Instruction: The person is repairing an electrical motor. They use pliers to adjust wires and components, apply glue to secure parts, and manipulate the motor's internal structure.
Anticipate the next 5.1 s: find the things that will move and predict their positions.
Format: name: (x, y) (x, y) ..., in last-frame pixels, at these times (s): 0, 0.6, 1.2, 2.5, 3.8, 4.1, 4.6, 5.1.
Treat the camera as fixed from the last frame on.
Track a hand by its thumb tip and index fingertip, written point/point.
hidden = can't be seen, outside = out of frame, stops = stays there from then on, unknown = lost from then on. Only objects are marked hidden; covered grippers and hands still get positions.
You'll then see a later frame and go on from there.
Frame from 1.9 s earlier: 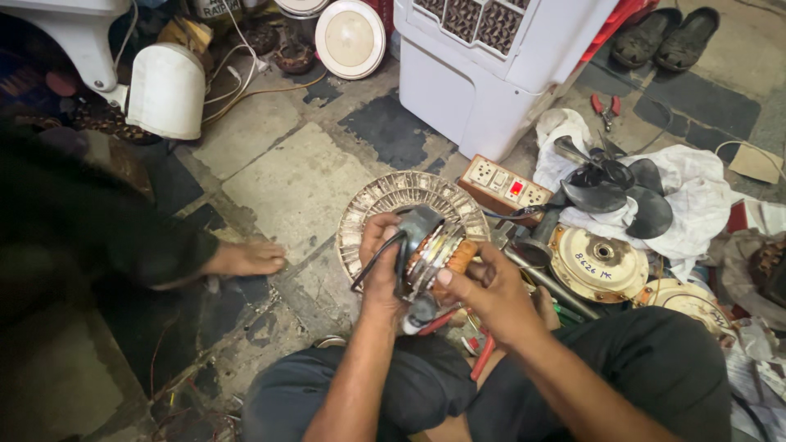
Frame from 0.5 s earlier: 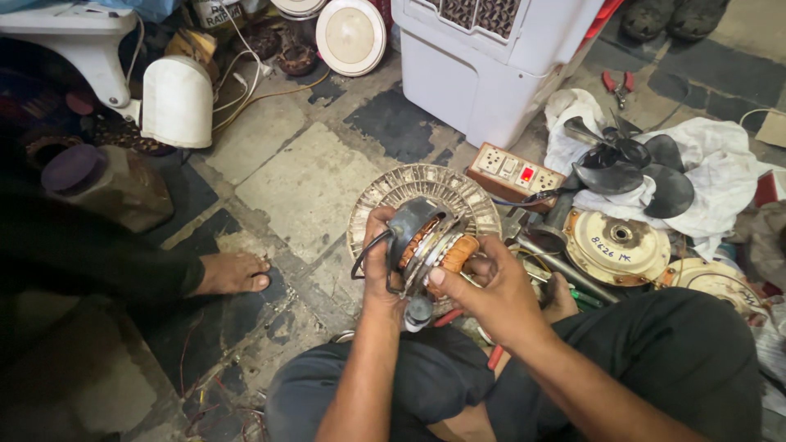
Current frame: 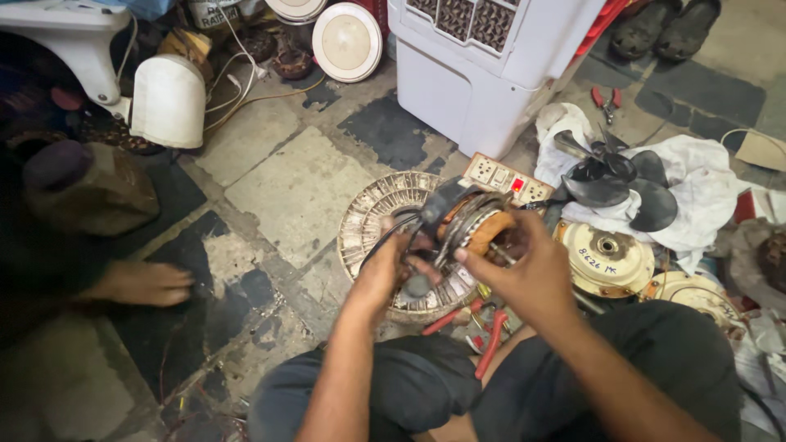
electric motor with copper windings: (469, 223) (481, 226) (481, 236) (474, 247) (449, 259) (438, 256) (424, 252) (438, 252)
left hand: (393, 225)/(428, 246) (438, 239)/(425, 214) (433, 231)/(415, 232) (452, 247)/(440, 223) (417, 242)/(423, 226) (387, 241)/(425, 223) (380, 250)/(431, 227) (388, 245)/(443, 227)
right hand: (463, 256)/(498, 218) (488, 247)/(515, 215) (492, 257)/(516, 227) (506, 232)/(492, 239) (478, 253)/(457, 265) (503, 241)/(475, 254) (433, 299)/(445, 222) (460, 263)/(458, 234)

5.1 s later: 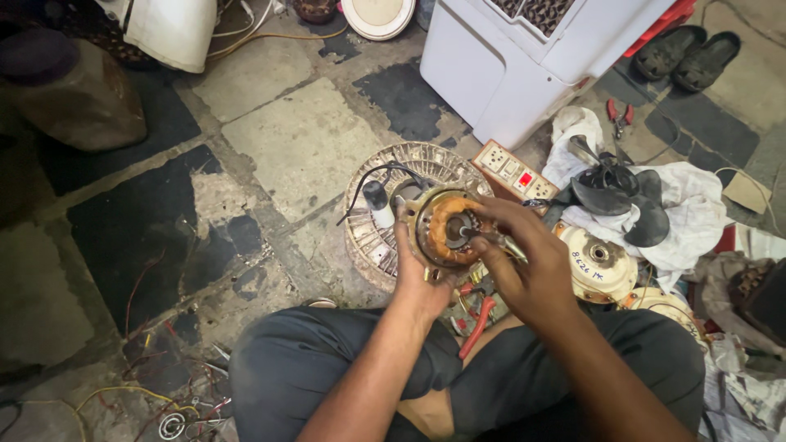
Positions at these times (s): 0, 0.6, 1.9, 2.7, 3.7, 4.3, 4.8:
electric motor with copper windings: (451, 228) (476, 240) (476, 235) (490, 234) (484, 242) (487, 252) (488, 249)
left hand: (395, 213)/(453, 205) (458, 225)/(449, 205) (464, 232)/(443, 208) (481, 251)/(484, 216) (495, 284)/(475, 205) (485, 292)/(481, 217) (502, 301)/(478, 207)
right hand: (478, 242)/(483, 211) (473, 289)/(502, 213) (475, 277)/(505, 234) (577, 252)/(533, 222) (543, 230)/(534, 211) (542, 246)/(536, 225) (555, 244)/(546, 226)

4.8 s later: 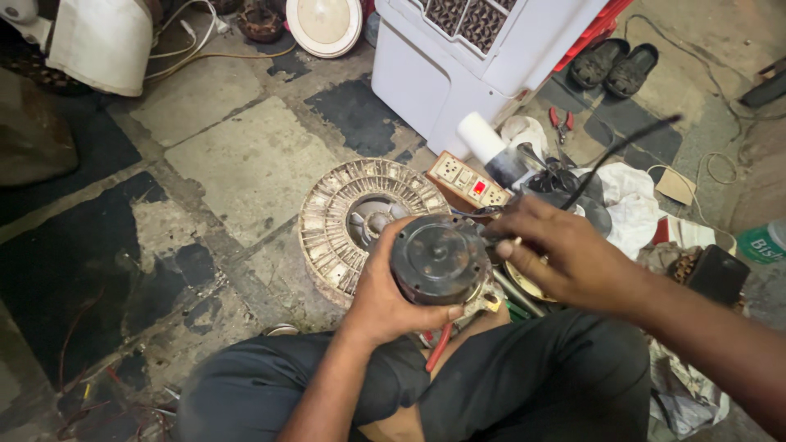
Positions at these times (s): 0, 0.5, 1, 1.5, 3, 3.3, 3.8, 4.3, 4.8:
electric motor with copper windings: (442, 263) (442, 265) (419, 233) (390, 205) (409, 223) (407, 223) (407, 222) (401, 218) (387, 209)
left hand: (458, 313)/(430, 221) (455, 311)/(422, 219) (424, 281)/(399, 172) (378, 246)/(387, 159) (400, 258)/(412, 187) (397, 258)/(411, 187) (398, 258)/(408, 186) (394, 255)/(401, 183) (391, 242)/(373, 154)
right hand: (505, 252)/(496, 235) (490, 245)/(494, 248) (468, 213)/(464, 234) (419, 198)/(417, 191) (428, 212)/(425, 215) (426, 208)/(423, 222) (417, 201)/(412, 217) (437, 215)/(423, 198) (468, 225)/(454, 180)

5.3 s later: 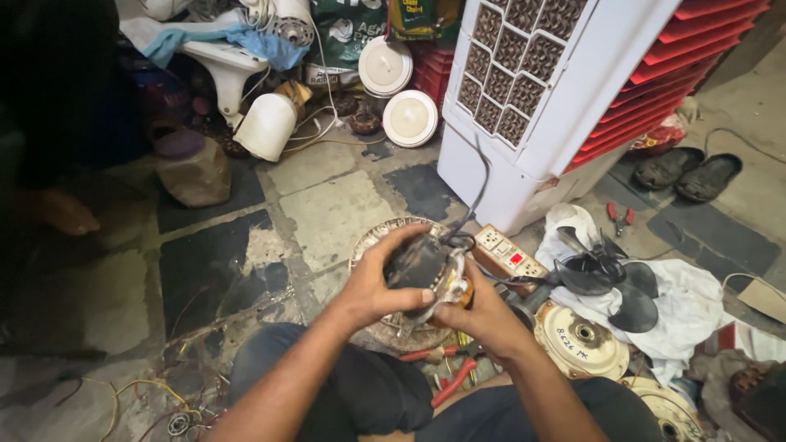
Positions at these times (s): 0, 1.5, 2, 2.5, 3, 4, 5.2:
electric motor with copper windings: (430, 273) (404, 314) (396, 314) (404, 310) (407, 315) (408, 327) (367, 305)
left hand: (421, 296)/(422, 228) (383, 300)/(399, 286) (365, 300)/(399, 290) (369, 306)/(386, 290) (370, 312)/(394, 305) (383, 316)/(401, 305) (328, 291)/(362, 283)
right hand: (440, 308)/(440, 257) (399, 346)/(428, 301) (384, 344)/(421, 306) (397, 331)/(417, 314) (397, 338)/(422, 313) (401, 357)/(428, 320) (483, 396)/(489, 384)

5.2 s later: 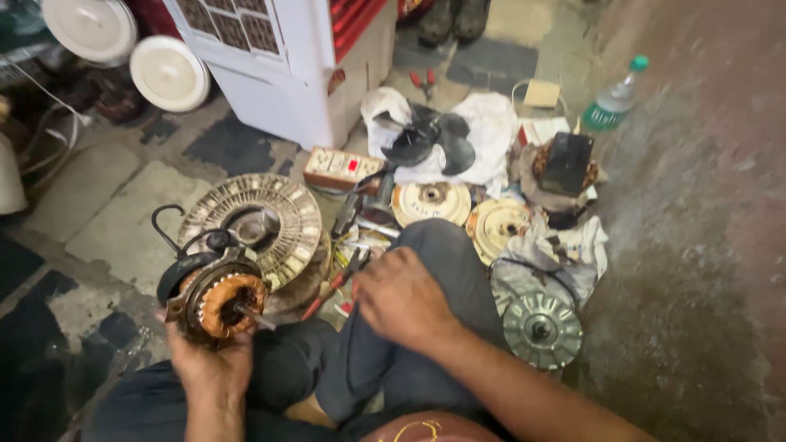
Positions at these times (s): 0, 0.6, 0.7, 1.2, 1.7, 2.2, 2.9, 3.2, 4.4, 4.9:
electric motor with copper windings: (219, 295) (142, 348) (140, 347) (135, 362) (105, 344) (244, 253) (256, 252) (263, 251) (273, 250) (278, 248)
glue bottle with blue nozzle: hidden hidden hidden hidden hidden hidden (360, 171) (336, 208) (266, 203) (256, 204)
left hand: (160, 310)/(201, 278) (75, 374)/(126, 321) (68, 377)/(119, 323) (54, 391)/(116, 336) (13, 395)/(95, 321) (221, 255)/(212, 250) (218, 256)/(241, 258) (220, 254)/(249, 261) (229, 244)/(259, 259) (235, 242)/(260, 260)
right hand: (360, 301)/(360, 288) (339, 314)/(337, 301) (386, 255)/(377, 246) (388, 335)/(390, 331) (468, 215)/(462, 215) (293, 252)/(310, 227) (362, 189)/(365, 177) (343, 216)/(347, 193) (279, 218)/(258, 182) (268, 221)/(249, 181)

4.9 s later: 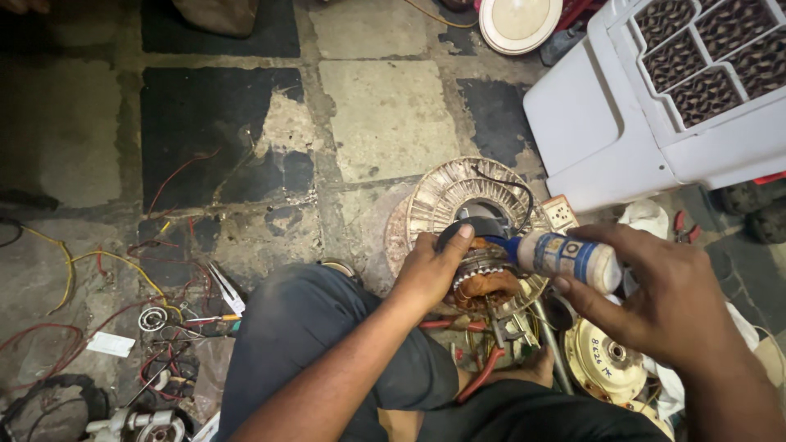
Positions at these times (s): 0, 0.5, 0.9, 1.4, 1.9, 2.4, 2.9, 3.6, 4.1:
electric motor with copper windings: (481, 266) (481, 268) (479, 273) (479, 272) (480, 273) (481, 273) (480, 272) (465, 240) (460, 232)
glue bottle with blue nozzle: (565, 259) (572, 271) (562, 279) (557, 272) (556, 274) (558, 274) (557, 274) (483, 357) (478, 357)
left hand: (467, 230)/(446, 247) (471, 235)/(449, 246) (473, 237)/(455, 254) (471, 235)/(455, 252) (471, 236)/(453, 253) (471, 236)/(453, 251) (472, 237)/(453, 256) (434, 211)/(439, 225) (426, 204)/(430, 221)
right hand: (562, 289)/(583, 234) (573, 298)/(585, 246) (555, 311)/(565, 256) (555, 304)/(567, 251) (554, 302)/(571, 255) (555, 306)/(573, 250) (557, 303)/(572, 256) (476, 368)/(490, 338) (507, 341)/(519, 314)

